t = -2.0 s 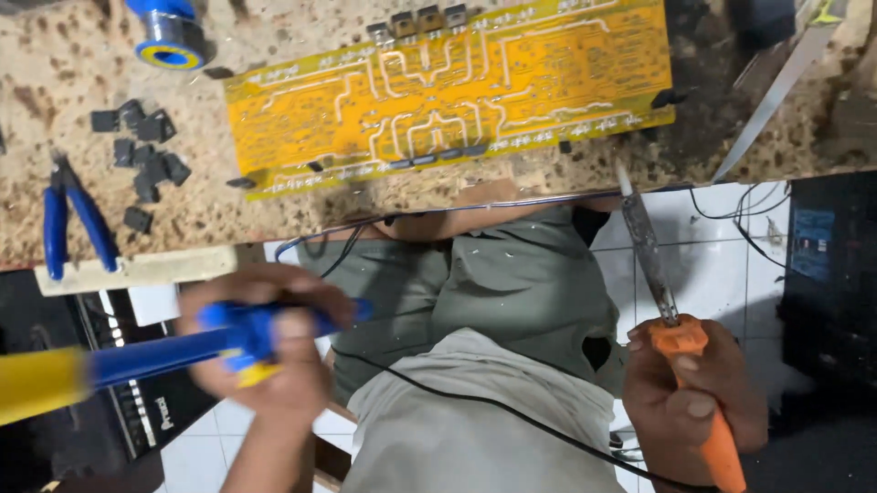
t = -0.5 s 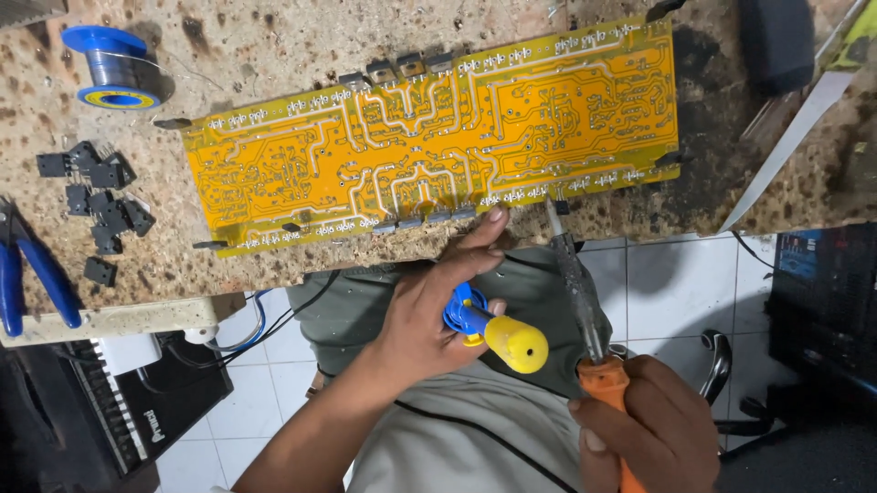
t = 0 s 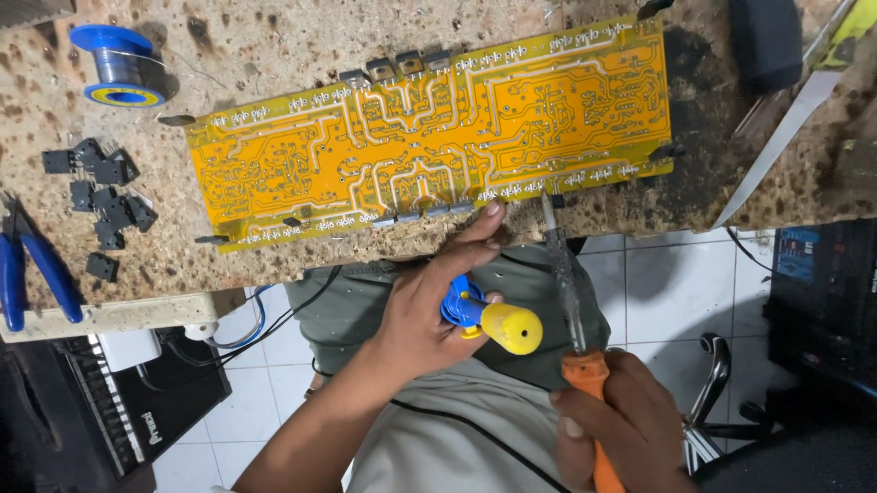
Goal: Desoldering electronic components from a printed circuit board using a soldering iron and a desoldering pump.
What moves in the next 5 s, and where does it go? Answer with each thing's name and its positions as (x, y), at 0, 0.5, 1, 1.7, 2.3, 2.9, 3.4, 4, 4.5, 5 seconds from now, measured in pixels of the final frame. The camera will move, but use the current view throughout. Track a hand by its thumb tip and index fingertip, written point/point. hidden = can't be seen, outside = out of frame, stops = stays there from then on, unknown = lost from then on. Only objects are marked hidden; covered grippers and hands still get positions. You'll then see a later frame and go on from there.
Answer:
blue and yellow desoldering pump: (465, 310) (466, 302) (463, 299) (392, 329) (4, 240) (49, 147) (62, 147) (79, 147) stops
orange-handled soldering iron: (585, 367) (598, 361) (605, 362) (630, 358) (656, 340) (661, 301) (683, 233) (626, 354) (620, 365) (620, 368)
blue spool of solder wire: (119, 67) (119, 67) (119, 67) (119, 67) (119, 67) (119, 67) (196, 112) (346, 201) (474, 183) (488, 180)
left hand: (500, 297)/(496, 252) (499, 291)/(497, 249) (498, 290)/(493, 248) (450, 324)/(426, 275) (85, 265)/outside (82, 169)/outside (138, 87)/(130, 22) (347, 211)/(362, 150) (481, 217)/(498, 157) (489, 204)/(515, 156)
right hand: (573, 413)/(556, 395) (593, 411)/(573, 393) (595, 412)/(585, 396) (630, 416)/(611, 412) (649, 383)/(629, 364) (654, 349)/(640, 324) (666, 249)/(681, 258) (633, 409)/(602, 398) (632, 419)/(596, 402) (627, 423)/(597, 401)

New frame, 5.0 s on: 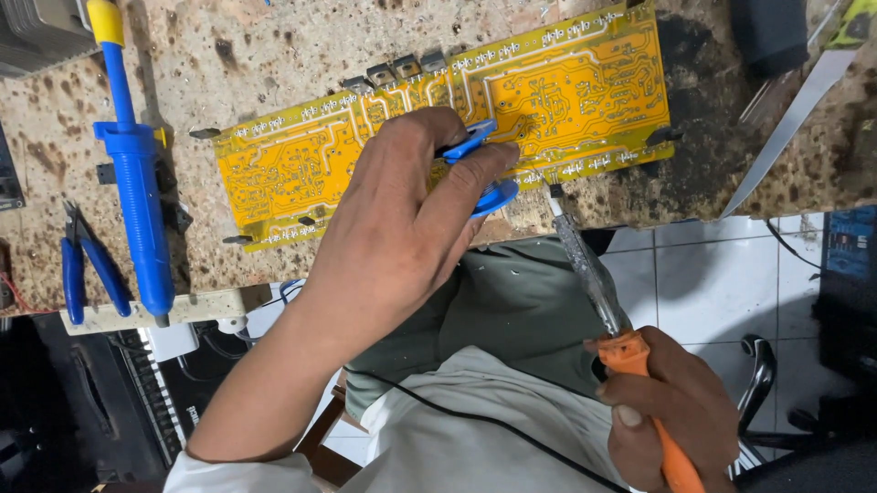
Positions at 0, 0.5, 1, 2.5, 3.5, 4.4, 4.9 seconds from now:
blue and yellow desoldering pump: (130, 153) (130, 153) (130, 153) (127, 149) (85, 257) (161, 308) (246, 307)
blue spool of solder wire: (481, 168) (483, 163) (486, 161) (247, 54) stops
left hand: (480, 190)/(499, 143) (485, 184)/(501, 139) (484, 183)/(503, 139) (131, 155)/(84, 153) (52, 277)/(113, 246) (39, 378)/(168, 259) (255, 373)/(269, 263)

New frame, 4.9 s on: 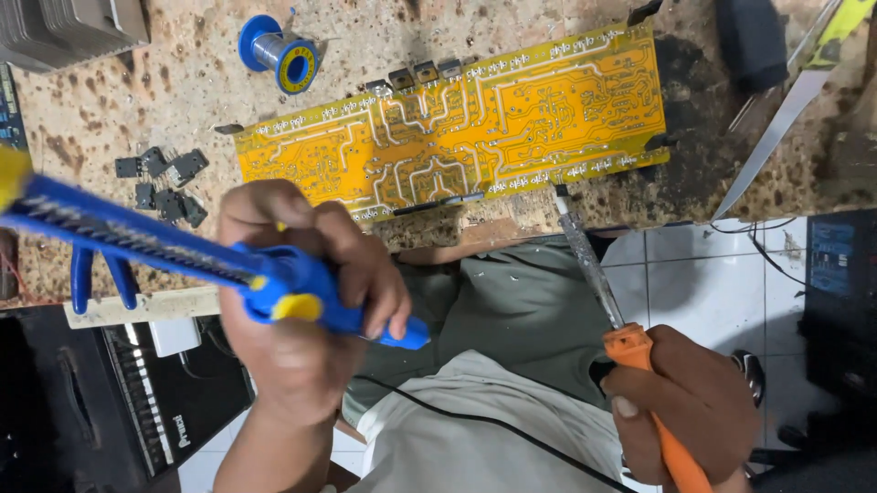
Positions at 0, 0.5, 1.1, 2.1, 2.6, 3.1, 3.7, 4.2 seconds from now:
blue and yellow desoldering pump: (285, 285) (440, 363) (445, 389) (343, 61) (460, 46) (451, 71) (452, 359) (478, 429)
orange-handled soldering iron: (628, 344) (629, 345) (629, 344) (625, 351) (625, 350) (621, 364) (824, 361) (606, 403)
left hand: (316, 327)/(313, 241) (473, 383)/(463, 367) (456, 414)/(453, 395) (247, 51)/(398, 72) (394, 10)/outside (462, 89)/(471, 35) (472, 389)/(461, 324) (473, 442)/(493, 367)
right hand: (625, 391)/(610, 389) (630, 395)/(610, 385) (627, 391)/(607, 380) (622, 394)/(612, 397) (621, 392)/(612, 399) (614, 395)/(606, 407) (768, 398)/(699, 338) outside/(626, 469)

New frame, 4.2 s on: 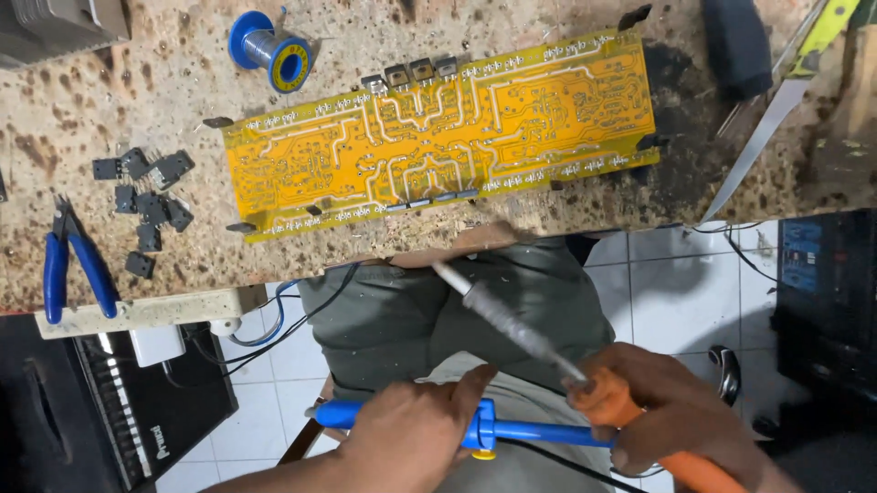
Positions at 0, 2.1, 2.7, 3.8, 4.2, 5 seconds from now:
blue and yellow desoldering pump: (469, 426) (461, 339) (483, 295) (427, 302) (300, 152) (466, 62)
orange-handled soldering iron: (600, 394) (779, 295) (653, 368) (655, 372) stops
left hand: (464, 439)/(484, 364) (494, 312)/(482, 268) (470, 313)/(493, 222) (485, 304)/(458, 235) (228, 244)/(323, 106) (424, 98)/(464, 11)
right hand: outside/(619, 460) (734, 316)/(702, 292) (672, 398)/(645, 393) (668, 419)/(649, 416) (672, 404)/(664, 434) (674, 410)/(668, 431)

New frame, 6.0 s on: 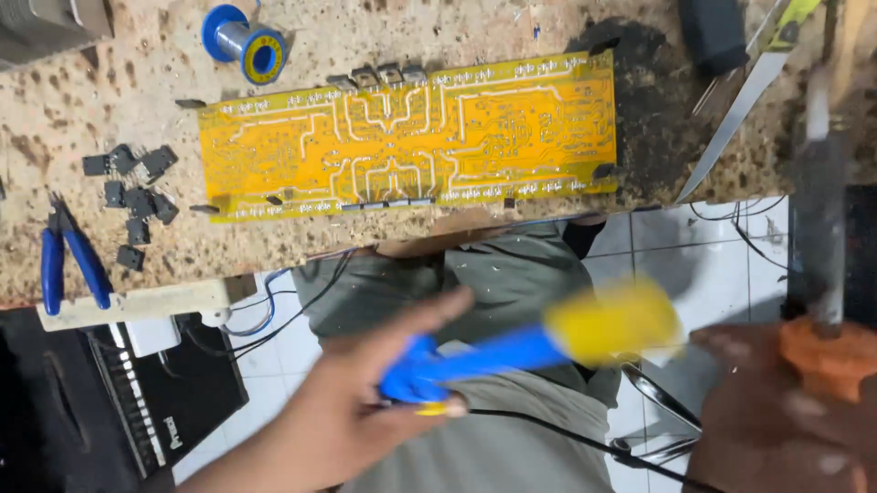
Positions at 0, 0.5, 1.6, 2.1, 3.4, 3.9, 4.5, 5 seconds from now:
blue and yellow desoldering pump: (425, 373) (478, 437) (423, 328) (423, 308) (201, 323) (320, 55) (373, 98) (202, 152)
orange-handled soldering iron: (826, 349) (595, 407) (646, 357) (648, 361) (660, 341) (667, 346) (657, 350) (707, 363)
left hand: (453, 411)/(449, 312) (459, 450)/(482, 390) (463, 326)/(448, 304) (455, 306)/(440, 234) (225, 353)/(308, 326) (204, 88)/(395, 99) (319, 197)/(395, 54) (131, 260)/(274, 126)
right hand: (790, 342)/(721, 339) (620, 484)/(581, 414) (663, 375)/(637, 358) (661, 368)/(635, 354) (700, 383)/(680, 350) (705, 351)/(661, 340) (671, 352)/(645, 343) (733, 378)/(645, 367)

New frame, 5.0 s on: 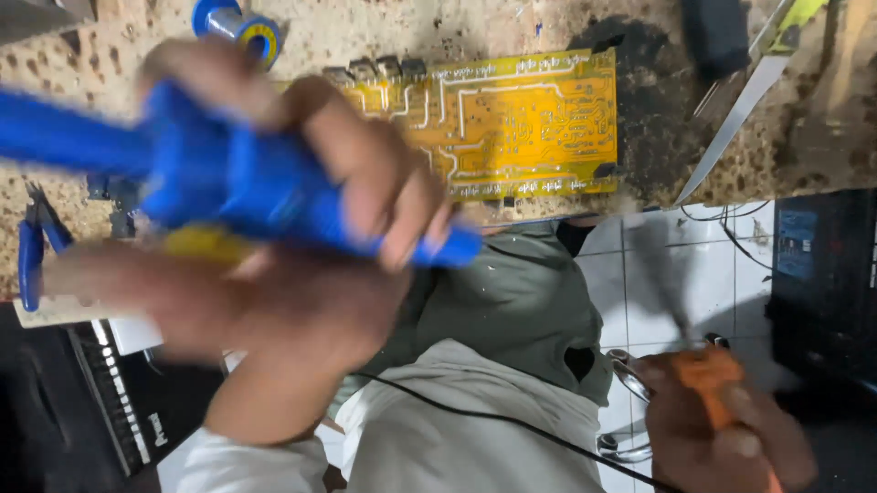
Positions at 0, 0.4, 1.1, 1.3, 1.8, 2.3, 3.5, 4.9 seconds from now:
blue and yellow desoldering pump: (212, 171) (470, 404) (400, 416) (494, 408) (458, 348) (447, 318) (322, 334) (253, 95)
orange-handled soldering iron: (704, 367) (796, 355) (489, 406) (534, 387) (656, 374) (647, 377) (667, 363) (715, 251)
left hand: (137, 290)/(287, 142) (499, 433)/(467, 395) (487, 407)/(486, 416) (486, 427)/(487, 400) (487, 355)/(470, 334) (487, 312)/(461, 301) (374, 337)/(344, 302) (146, 102)/(263, 38)
right hand: (730, 382)/(643, 371) (728, 358)/(778, 426) (540, 469)/(490, 452) (565, 438)/(535, 413) (626, 430)/(625, 391) (628, 410)/(627, 383) (664, 446)/(676, 435) (798, 279)/(762, 306)

